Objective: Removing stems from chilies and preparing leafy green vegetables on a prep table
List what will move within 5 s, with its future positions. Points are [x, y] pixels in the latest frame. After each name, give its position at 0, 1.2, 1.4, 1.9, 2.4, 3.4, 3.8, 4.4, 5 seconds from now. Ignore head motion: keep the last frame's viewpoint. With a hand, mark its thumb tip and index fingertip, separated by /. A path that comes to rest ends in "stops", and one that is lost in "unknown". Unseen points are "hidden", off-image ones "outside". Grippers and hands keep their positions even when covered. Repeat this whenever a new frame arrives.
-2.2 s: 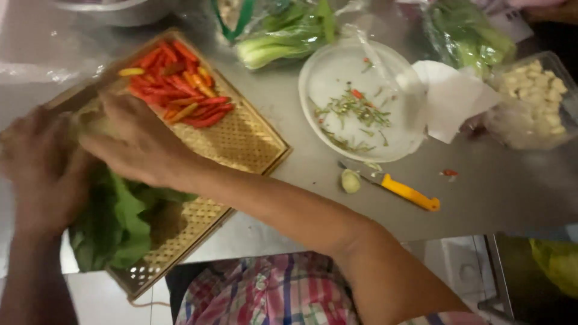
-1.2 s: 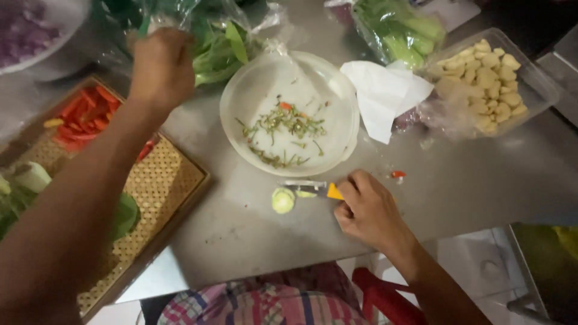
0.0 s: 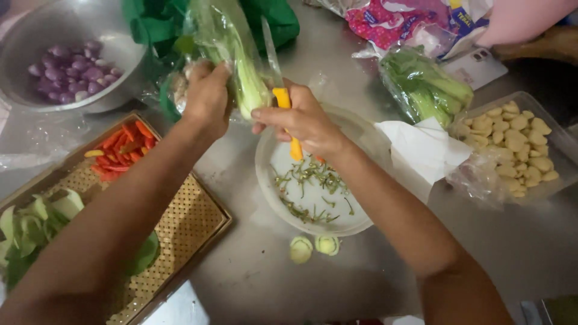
yellow-handled knife: [282, 94] [299, 90] [335, 59] [303, 83] [359, 40] [332, 16] outside [334, 292] [342, 309]
head of bok choy: [233, 59] [246, 58] [255, 62] [240, 54] [254, 61] [211, 132] [176, 214] [241, 209] [283, 224]
clear plastic wrapper: [230, 45] [243, 47] [254, 62] [248, 51] [303, 89] [294, 62] [332, 33] hidden hidden
left hand: [236, 64]/[238, 69] [249, 62]/[269, 70] [239, 59]/[259, 67] [246, 42]/[251, 53] [275, 60]/[271, 67] [179, 141]/[190, 130] [148, 224]/[158, 219] [256, 278]/[267, 254] [304, 234]/[281, 242]
right hand: [251, 116]/[256, 104] [289, 91]/[300, 100] [315, 62]/[321, 78] [302, 82]/[299, 75] [323, 52]/[323, 43] [338, 20]/[344, 2] [395, 2]/outside [334, 292]/[332, 288] [330, 312]/[332, 318]

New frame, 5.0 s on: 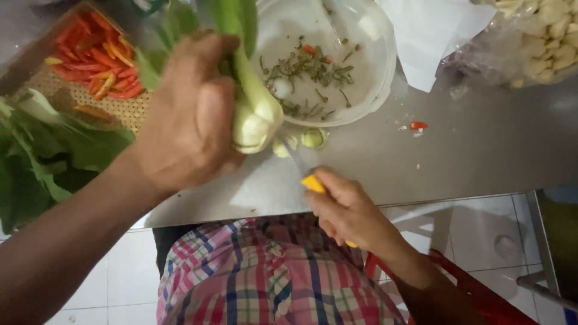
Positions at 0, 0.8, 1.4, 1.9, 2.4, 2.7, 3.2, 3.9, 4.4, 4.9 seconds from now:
yellow-handled knife: [311, 181] [300, 188] [292, 195] [287, 189] [287, 184] [303, 171] [329, 155] stops
head of bok choy: [237, 81] [208, 177] [207, 181] [203, 183] [196, 179] [206, 168] [253, 146] [270, 118] [278, 130] [278, 121]
left hand: [266, 98]/[230, 94] [274, 176]/[249, 153] [271, 173]/[250, 157] [266, 171]/[251, 155] [267, 174]/[246, 146] [241, 165]/[228, 133] [244, 77]/[256, 68] [269, 66]/[248, 31] [282, 80]/[278, 47] [295, 72]/[282, 34]
right hand: [306, 198]/[310, 205] [300, 201]/[309, 198] [296, 209]/[305, 205] [303, 210]/[299, 204] [301, 209]/[297, 200] [306, 188]/[314, 179] [242, 116]/[253, 74] [260, 92]/[266, 54] [288, 93]/[285, 70] [279, 80]/[274, 39]

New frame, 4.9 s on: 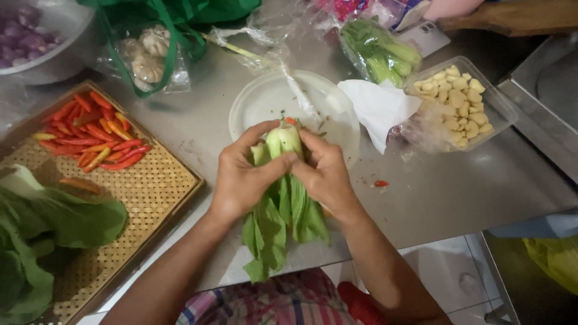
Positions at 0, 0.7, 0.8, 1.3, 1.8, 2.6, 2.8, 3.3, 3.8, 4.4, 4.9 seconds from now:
head of bok choy: [282, 194] [280, 203] [281, 201] [281, 198] [295, 205] [66, 233] [68, 238] [78, 228] [72, 213] [78, 205] [34, 199]
pile of bok choy leaves: [47, 235] [47, 235] [47, 235] [47, 235] [47, 235] [47, 235] [47, 235] [78, 226] [64, 212] [79, 202] [43, 206]
pile of red and orange chilies: [93, 132] [93, 132] [93, 132] [93, 132] [93, 132] [93, 132] [93, 132] [93, 125] [118, 110] stops
left hand: [293, 155]/[281, 127] [266, 168]/[274, 144] [272, 159]/[273, 141] [275, 156]/[268, 135] [275, 170]/[271, 144] outside outside [30, 192]/outside [9, 161]/outside outside unknown
right hand: [280, 161]/[276, 131] [299, 164]/[292, 141] [292, 165]/[287, 142] [279, 166]/[275, 140] [265, 181]/[264, 147] outside outside [58, 176]/[55, 152] outside/[21, 130] [24, 141]/[37, 119] [29, 146]/[37, 112]

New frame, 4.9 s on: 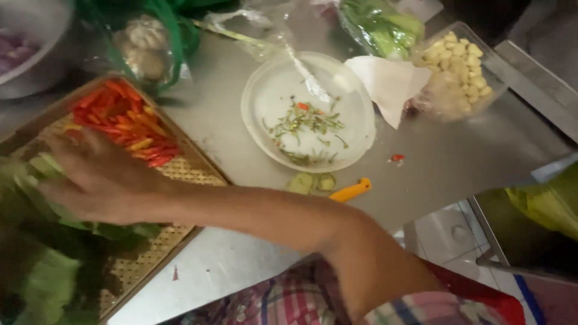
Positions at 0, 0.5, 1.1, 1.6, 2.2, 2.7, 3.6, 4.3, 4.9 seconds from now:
head of bok choy: [45, 230] [29, 228] stops
clear bag of bok choy: [381, 27] [379, 22] outside [344, 55] [246, 185] [119, 231] [185, 235] [196, 221] [226, 208]
woven bamboo tray: [95, 199] [95, 199] [101, 190] [91, 191] [82, 197] stops
pile of bok choy leaves: [68, 239] [79, 204] stops
right hand: [54, 179]/[44, 137] [388, 33]/outside [383, 27]/outside unknown

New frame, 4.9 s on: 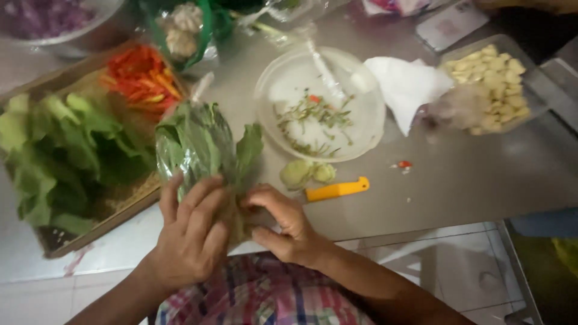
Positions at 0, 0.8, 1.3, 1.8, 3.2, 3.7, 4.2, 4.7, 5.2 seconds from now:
clear bag of bok choy: [206, 162] [226, 128] [143, 88] [222, 107] [242, 82] [234, 62] [254, 64] [247, 59] [248, 49]
head of bok choy: hidden hidden hidden hidden [260, 90] [251, 69] [289, 64] [280, 46] [280, 43]
left hand: [225, 217]/[225, 216] [200, 123]/[175, 141] [138, 79]/[138, 124] [230, 141]/[213, 144] [229, 141]/[223, 142] [248, 111]/[234, 115] [252, 111]/[231, 87] [283, 101]/[272, 74] [269, 102]/[255, 64]
right hand: [250, 226]/[241, 203] [265, 205]/[283, 208] [246, 144]/[237, 102] [253, 177]/[255, 171] [255, 103]/[262, 100] [240, 71]/[247, 73] [303, 64]/[295, 68] [268, 69]/[299, 37] [293, 75]/[291, 36]

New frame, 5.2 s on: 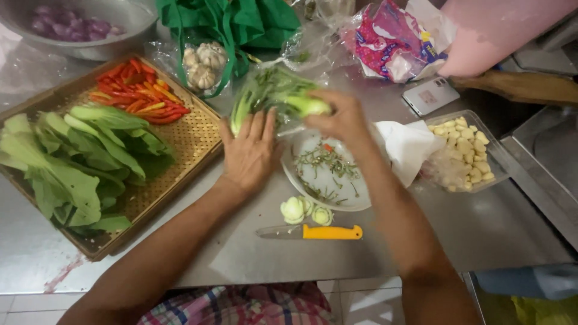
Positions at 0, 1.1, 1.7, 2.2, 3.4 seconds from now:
yellow-handled knife: [309, 232] [309, 232] [308, 213] [305, 224] [281, 231]
clear bag of bok choy: [266, 97] [264, 134] stops
head of bok choy: [298, 99] [217, 215] [215, 224] [210, 231] [209, 230]
left hand: [278, 145]/[272, 112] [241, 213]/[241, 185] [251, 230]/[237, 192] [259, 228]/[243, 199] [262, 225]/[241, 196]
right hand: [305, 127]/[308, 95] [328, 247]/[322, 237] [318, 229]/[320, 218] [307, 235]/[309, 235] [281, 247]/[289, 250]

